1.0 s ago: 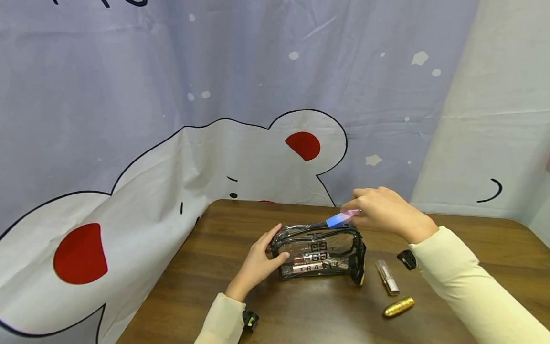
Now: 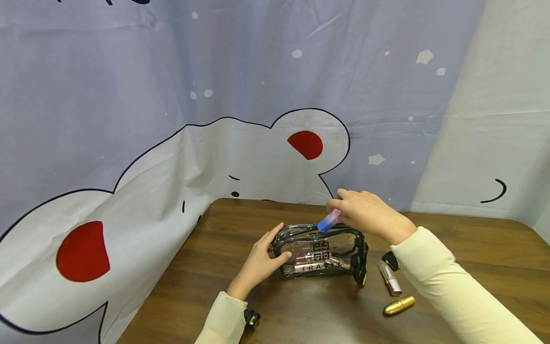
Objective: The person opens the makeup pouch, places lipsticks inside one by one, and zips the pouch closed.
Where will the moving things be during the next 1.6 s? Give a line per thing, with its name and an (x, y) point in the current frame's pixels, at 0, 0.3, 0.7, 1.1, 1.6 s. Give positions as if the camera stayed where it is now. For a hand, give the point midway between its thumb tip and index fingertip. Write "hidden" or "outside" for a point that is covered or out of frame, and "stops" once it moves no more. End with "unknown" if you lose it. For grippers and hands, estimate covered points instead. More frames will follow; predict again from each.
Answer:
blue and pink gradient lipstick: (331, 220) (331, 223) (332, 226) (331, 246) (334, 256)

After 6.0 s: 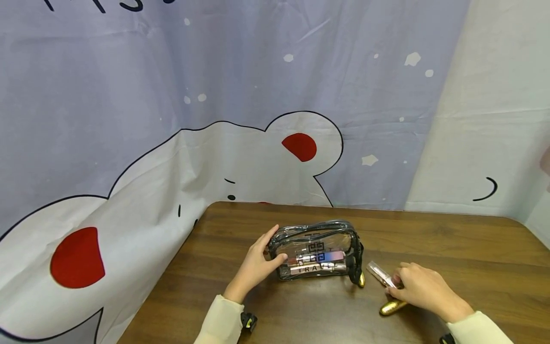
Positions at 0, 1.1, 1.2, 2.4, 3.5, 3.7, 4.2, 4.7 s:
silver lipstick with clear cap: (382, 276) (385, 271) (385, 271) (391, 249) (378, 222) (372, 220) (359, 217) (345, 218)
right hand: (391, 288) (395, 279) (395, 278) (395, 247) (382, 220) (378, 219) (363, 215) (348, 215)

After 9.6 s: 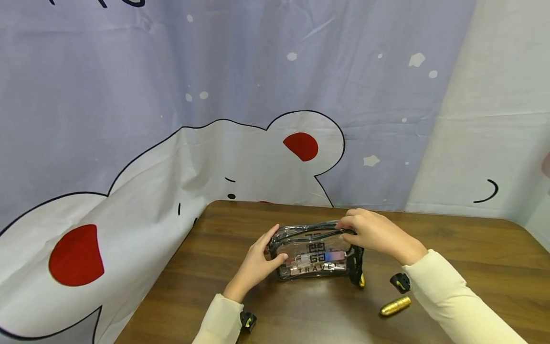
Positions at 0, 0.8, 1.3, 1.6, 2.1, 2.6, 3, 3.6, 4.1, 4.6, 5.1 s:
gold bullet-shaped lipstick: (395, 306) (395, 306) (395, 306) (395, 306) (396, 306) (395, 306) (395, 306) (395, 305) (395, 297) (393, 283) (385, 266)
right hand: (338, 234) (367, 263) (385, 290) (392, 299) (398, 305) (398, 303) (397, 303) (398, 303) (399, 296) (396, 283) (388, 265)

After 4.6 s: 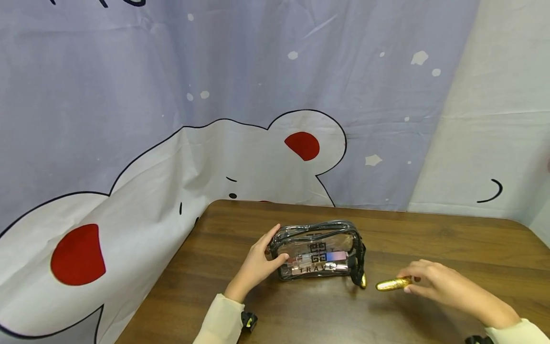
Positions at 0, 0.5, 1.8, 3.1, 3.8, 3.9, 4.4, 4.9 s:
gold bullet-shaped lipstick: (394, 284) (387, 266) (361, 229) (333, 220) (325, 222) (324, 222) (320, 225) (318, 228)
right hand: (398, 283) (390, 265) (366, 229) (337, 216) (325, 216) (324, 216) (318, 221) (317, 226)

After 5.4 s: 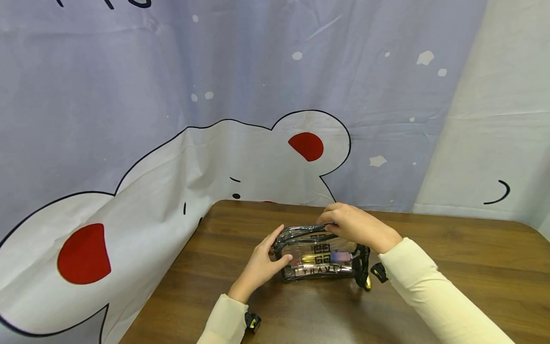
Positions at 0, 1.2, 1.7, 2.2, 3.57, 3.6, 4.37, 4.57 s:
right hand: (321, 226) (328, 228) (341, 228) (358, 235) (368, 278) stops

